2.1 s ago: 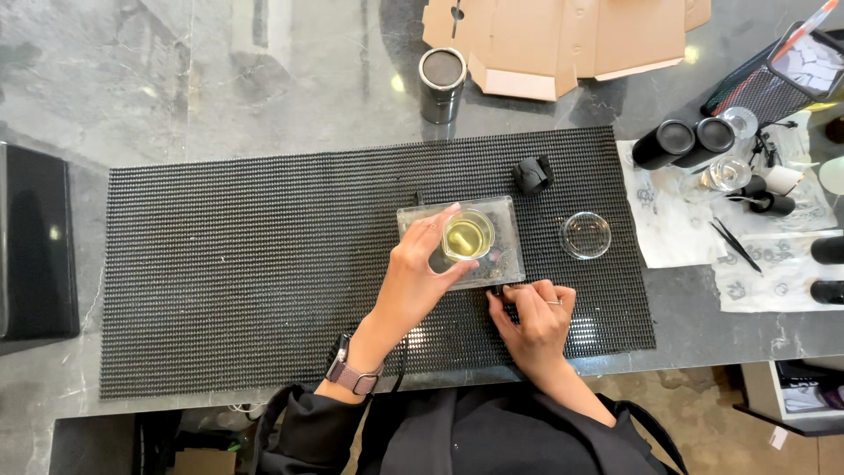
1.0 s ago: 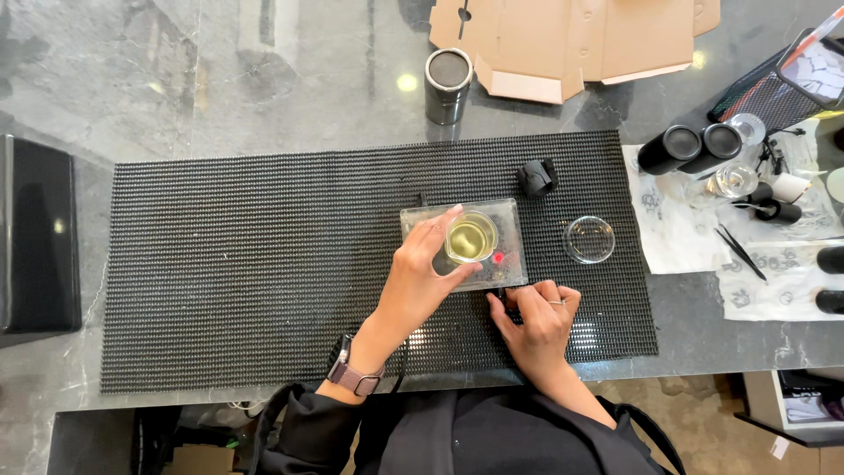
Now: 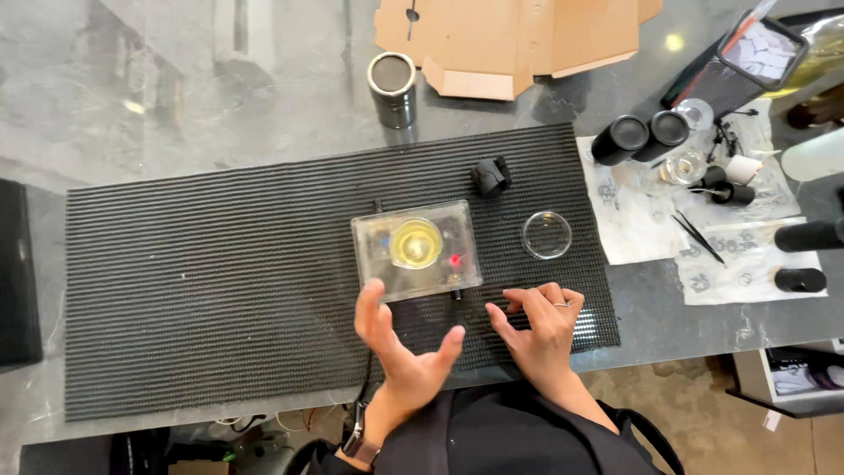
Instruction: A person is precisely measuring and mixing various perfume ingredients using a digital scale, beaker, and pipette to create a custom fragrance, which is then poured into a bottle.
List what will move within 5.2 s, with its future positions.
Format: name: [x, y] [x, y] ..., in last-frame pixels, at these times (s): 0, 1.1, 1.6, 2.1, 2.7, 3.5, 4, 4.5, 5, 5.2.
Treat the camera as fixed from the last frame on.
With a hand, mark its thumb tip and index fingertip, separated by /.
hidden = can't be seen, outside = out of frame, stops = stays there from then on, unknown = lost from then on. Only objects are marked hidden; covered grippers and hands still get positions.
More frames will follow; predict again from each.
matte black perfume bottle: [618, 140] [618, 140] [618, 140] [590, 153] outside outside outside outside outside outside
left hand: [460, 329]/[385, 306] [835, 348]/[842, 314] [740, 213]/[747, 179] [593, 172]/[602, 130] outside outside outside outside outside outside
right hand: [491, 302]/[505, 299] [815, 333]/[829, 322] outside outside outside outside outside outside outside outside

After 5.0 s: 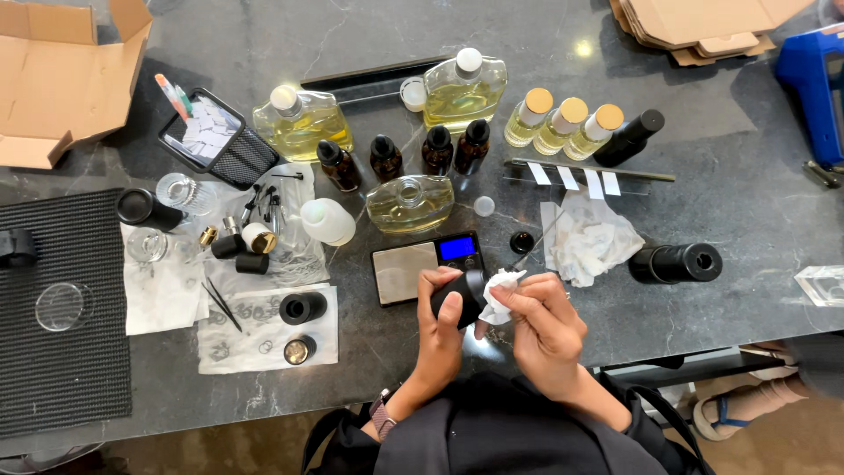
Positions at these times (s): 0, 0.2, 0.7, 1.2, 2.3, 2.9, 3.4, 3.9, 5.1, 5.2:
matte black perfume bottle: [459, 298] [456, 301] [460, 342] [424, 339] [434, 320] stops
small crumpled white tissue: [500, 296] [514, 289] [570, 246] stops
left hand: [452, 295]/[456, 284] [422, 291]/[447, 285] [457, 364]/[468, 317] [430, 359]/[419, 312] [416, 410]/[387, 396] [232, 439]/[207, 442] [216, 408]/[200, 395] [206, 402]/[202, 387] outside outside
right hand: [511, 294]/[495, 290] [528, 284]/[514, 286] [488, 346]/[483, 301] [426, 358]/[415, 320] [442, 385]/[434, 371] [213, 434]/[195, 423] [211, 409]/[199, 407] [197, 418]/[190, 412] outside outside

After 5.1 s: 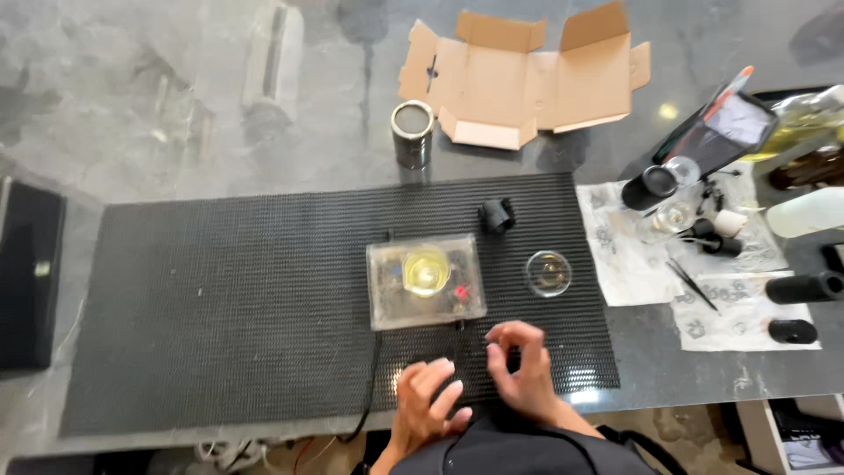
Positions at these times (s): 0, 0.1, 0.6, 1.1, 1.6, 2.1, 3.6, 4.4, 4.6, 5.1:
left hand: [464, 413]/[453, 383] [467, 412]/[456, 380] [460, 410]/[453, 380] [453, 404]/[451, 382] [444, 404]/[441, 387] [442, 409]/[430, 390] [442, 407]/[428, 390] [430, 337]/[393, 302] [455, 306]/[401, 260] [446, 286]/[410, 267]
right hand: [496, 344]/[507, 333] [482, 346]/[490, 338] [478, 335]/[482, 331] [487, 332]/[488, 329] [483, 334]/[484, 332] [482, 333]/[482, 331] [458, 331]/[468, 334] [459, 332]/[476, 341] [533, 326]/[536, 320] [708, 310]/[716, 303]

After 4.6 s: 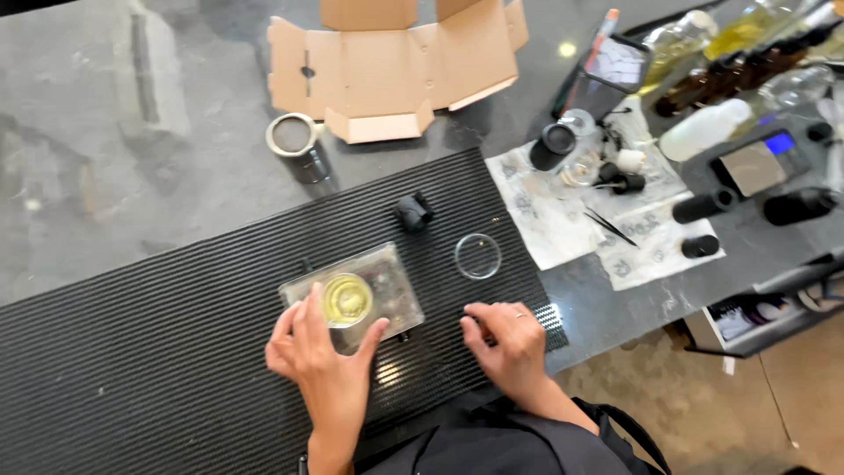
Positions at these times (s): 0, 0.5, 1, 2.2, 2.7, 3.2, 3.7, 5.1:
small glass beaker: [346, 300] [343, 302] [374, 296] [533, 301] [529, 295] [533, 321] [672, 294] outside
matte black perfume bottle: [799, 206] [799, 206] [799, 206] [799, 206] [799, 206] [799, 206] [799, 206] [796, 224]
black tweezers: [611, 227] [606, 228] [648, 238] [578, 296] [613, 264] [577, 237] [587, 243] [587, 243]
white magnetic stir bar: hidden hidden [374, 295] [541, 296] [568, 273] [544, 230] stops
left hand: [385, 320]/[314, 291] [373, 300]/[328, 292] [405, 296]/[364, 288] [529, 313]/[512, 270] [535, 316]/[517, 276] [536, 340]/[525, 295] [652, 312]/[648, 272] [814, 234]/[800, 199]
right hand: [468, 317]/[469, 310] [626, 244]/[631, 237] [690, 232]/[686, 233] [613, 297]/[608, 301] [660, 257]/[659, 259] [615, 236]/[613, 233] [695, 312]/[697, 263] [842, 211]/outside

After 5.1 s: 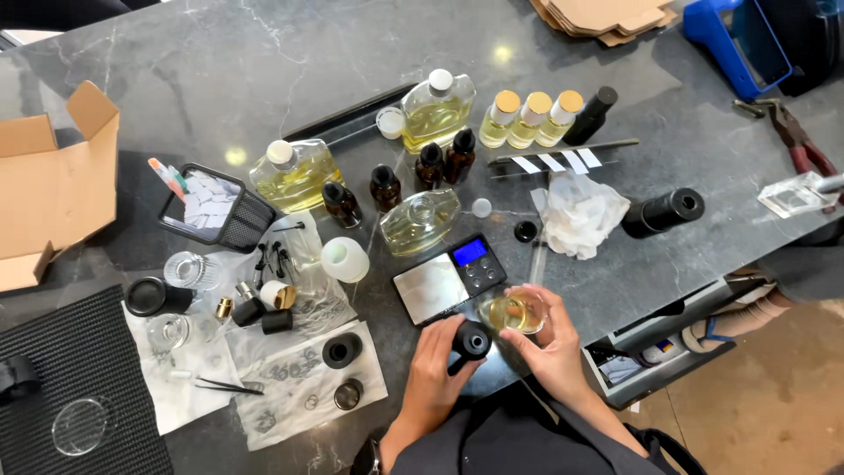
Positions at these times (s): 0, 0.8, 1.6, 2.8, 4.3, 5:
small glass beaker: [514, 313] [513, 305] [520, 301] [513, 294] [518, 298] [588, 170]
matte black perfume bottle: [470, 342] [483, 334] [485, 330] [480, 327] [470, 286] [526, 239]
left hand: [482, 356]/[462, 317] [501, 346]/[471, 308] [471, 326]/[473, 304] [506, 340]/[474, 294] [503, 309]/[458, 269] [554, 281]/[511, 199]
right hand: [504, 330]/[526, 287] [504, 325]/[519, 274] [506, 315]/[531, 274] outside/[745, 324] [526, 333]/[512, 272] [564, 217]/[586, 131]

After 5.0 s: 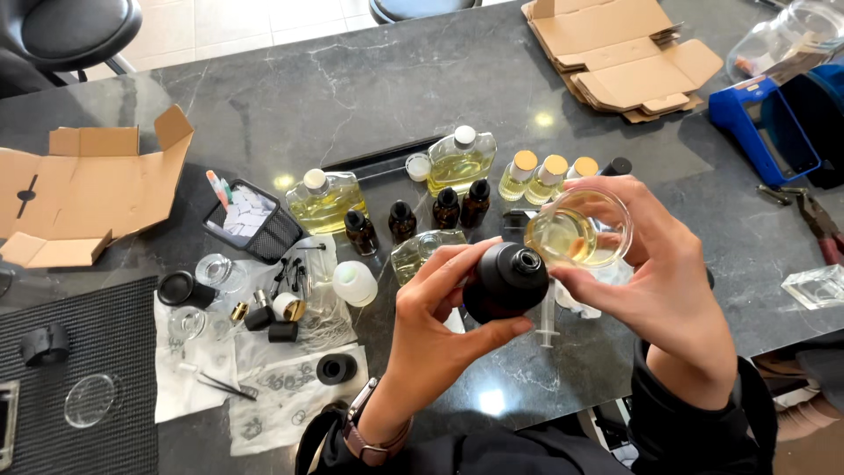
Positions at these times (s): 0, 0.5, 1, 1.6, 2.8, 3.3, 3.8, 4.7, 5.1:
small glass beaker: [578, 231] [563, 208] [539, 201] [533, 201] [532, 209] [532, 209] [534, 211] [526, 221] [530, 222]
matte black perfume bottle: [505, 281] [482, 281] [468, 278] [471, 287] [485, 283] stops
left hand: [530, 325]/[500, 245] [511, 328]/[476, 234] [498, 322]/[461, 234] [498, 335]/[466, 240] [505, 331]/[483, 241] [506, 328]/[484, 239] [509, 329]/[487, 241] stops
right hand: [549, 269]/[573, 195] [534, 256]/[559, 150] [531, 250]/[526, 136] [545, 249]/[508, 139] [536, 241]/[512, 158] [532, 237]/[508, 155] [531, 244]/[505, 158] [536, 241]/[496, 181] [541, 241]/[499, 179]

